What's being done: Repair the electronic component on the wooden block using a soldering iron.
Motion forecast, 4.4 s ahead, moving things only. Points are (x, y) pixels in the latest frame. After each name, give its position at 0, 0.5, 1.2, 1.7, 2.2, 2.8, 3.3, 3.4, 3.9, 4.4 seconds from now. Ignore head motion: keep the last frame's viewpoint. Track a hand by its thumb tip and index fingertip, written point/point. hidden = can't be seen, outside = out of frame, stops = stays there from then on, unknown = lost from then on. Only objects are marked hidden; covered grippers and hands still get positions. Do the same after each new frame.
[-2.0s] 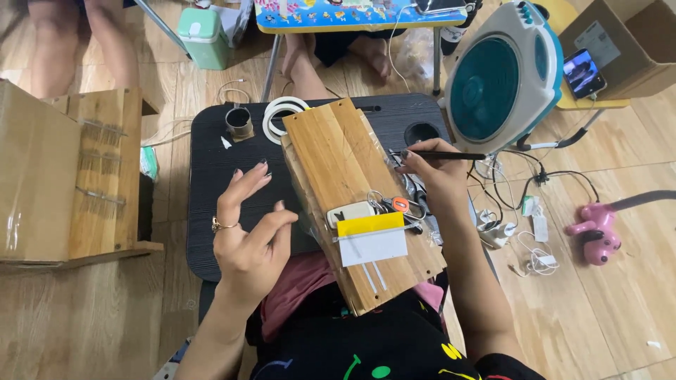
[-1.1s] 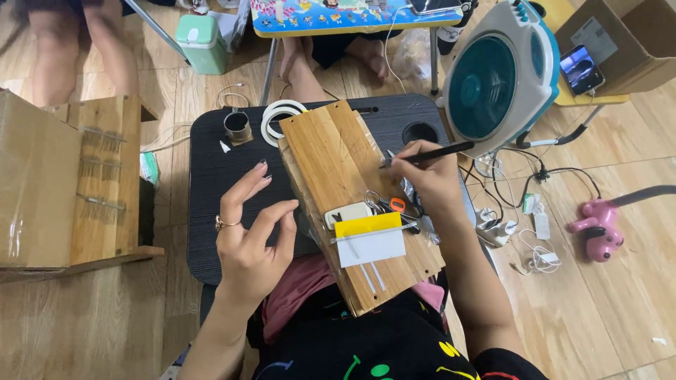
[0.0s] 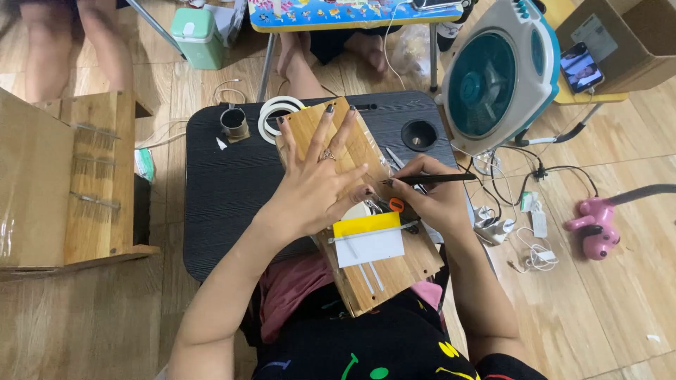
long black tweezers: (429, 178) (440, 179) (427, 182) (434, 181) (442, 179) (468, 189) (453, 193) (457, 194) (466, 209) (466, 234)
left hand: (373, 192)/(363, 174) (373, 192)/(361, 175) (371, 190)/(359, 175) (371, 188)/(360, 174) (358, 172)/(375, 166) (365, 165)/(369, 164) (378, 185)/(387, 161) (380, 184)/(382, 159) (371, 181)/(373, 148) (369, 197)/(372, 166)
right hand: (392, 182)/(397, 177) (397, 181)/(402, 178) (390, 184)/(392, 177) (393, 182)/(397, 178) (399, 179)/(404, 176) (417, 183)/(424, 182) (409, 185)/(416, 183) (410, 184)/(417, 183) (418, 186)/(428, 187) (414, 212)/(424, 212)

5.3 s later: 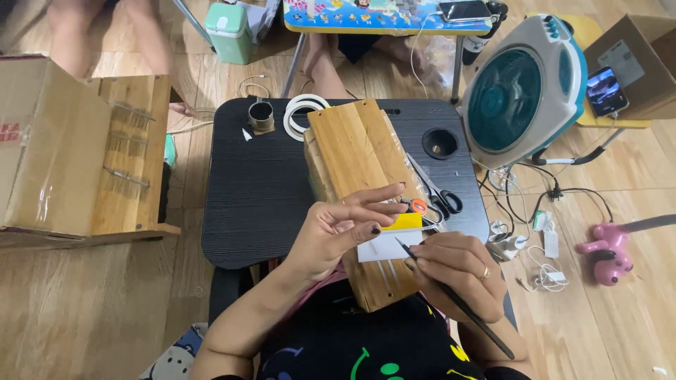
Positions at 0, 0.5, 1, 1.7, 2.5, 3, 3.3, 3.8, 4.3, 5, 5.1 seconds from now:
long black tweezers: (451, 294) (460, 301) (473, 192) (477, 211) (439, 282) (438, 288) (438, 285) (437, 286) (461, 287) (479, 271) (479, 273)
left hand: (380, 230)/(390, 226) (379, 232)/(390, 223) (350, 204)/(357, 198) (365, 204)/(374, 197) (395, 217)/(406, 202) (395, 214)/(408, 203) (397, 213)/(409, 202) (398, 214)/(411, 203) (387, 212)/(415, 205) (403, 223)/(412, 213) (403, 222)/(412, 213)
right hand: (410, 264)/(419, 262) (417, 265)/(425, 265) (426, 184)/(434, 184) (431, 200)/(443, 196) (407, 249)/(423, 252) (403, 251)/(420, 258) (404, 246)/(420, 254) (407, 243)/(421, 250) (421, 249)/(435, 252) (432, 245)/(444, 245) (430, 245)/(443, 246)

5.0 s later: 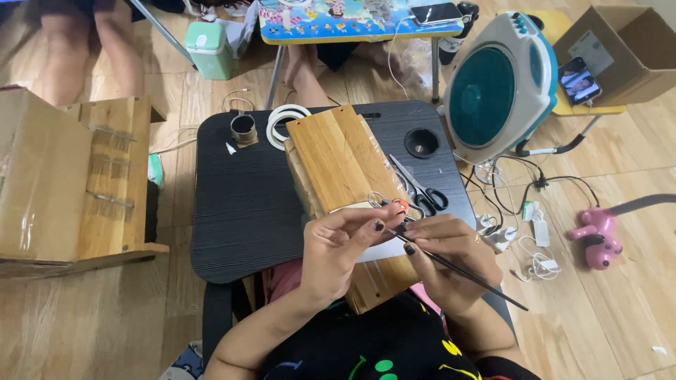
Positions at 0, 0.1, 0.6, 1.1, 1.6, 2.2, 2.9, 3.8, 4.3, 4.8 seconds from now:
long black tweezers: (454, 267) (454, 269) (450, 284) (433, 286) (425, 287) (447, 215) (382, 180) (422, 285) (412, 292) (406, 288)
left hand: (379, 226)/(388, 215) (379, 225)/(388, 215) (376, 223)/(387, 211) (376, 223)/(386, 209) (377, 220)/(388, 208) (295, 212)/(310, 191) (252, 219)/(247, 210) (341, 276)/(337, 244) (340, 272)/(343, 246) (341, 276)/(349, 248)
right hand: (409, 245)/(419, 244) (407, 245)/(418, 245) (408, 255)/(424, 253) (393, 250)/(408, 253) (391, 247)/(402, 252) (394, 202)/(402, 204) (350, 191)/(354, 187) (383, 262)/(392, 267) (376, 271)/(384, 269) (374, 268)/(380, 269)

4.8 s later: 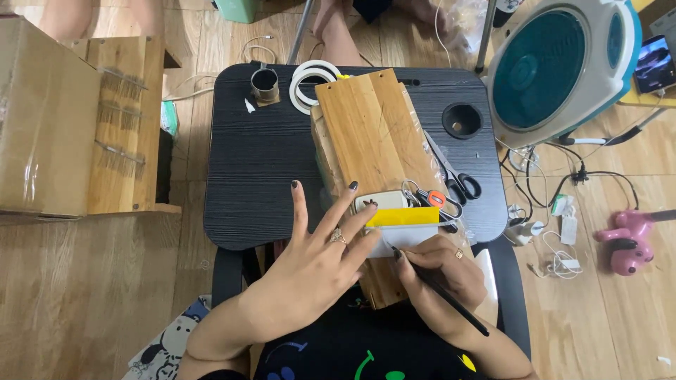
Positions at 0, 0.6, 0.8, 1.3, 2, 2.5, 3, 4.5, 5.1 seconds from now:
long black tweezers: (435, 287) (435, 287) (436, 287) (451, 279) (444, 273) (440, 276) (438, 276) (504, 215) (498, 225)
left hand: (360, 262)/(374, 233) (340, 259)/(380, 231) (347, 258)/(381, 231) (345, 254)/(391, 222) (346, 218)/(348, 229) (330, 194)/(340, 206) (322, 186)/(321, 213) (286, 170)/(292, 183) (267, 159)/(275, 175)
right hand: (400, 260)/(406, 261) (398, 259)/(405, 259) (401, 258)/(408, 259) (411, 256)/(418, 252) (404, 250)/(413, 245) (401, 253)/(409, 247) (397, 254)/(406, 249) (467, 207)/(475, 200) (450, 204)/(466, 197)

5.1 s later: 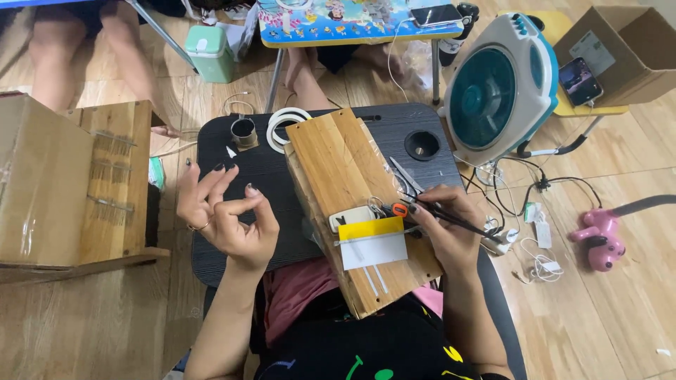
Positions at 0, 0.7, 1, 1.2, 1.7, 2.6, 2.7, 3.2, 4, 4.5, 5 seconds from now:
left hand: (248, 183)/(256, 195) (254, 182)/(256, 196) (255, 181)/(257, 194) (254, 183)/(263, 194) (267, 188)/(275, 195) (274, 178)/(274, 191) (275, 178)/(274, 190) (272, 181)/(277, 195) (274, 181)/(275, 192) (277, 182)/(280, 193) (276, 183)/(282, 193)

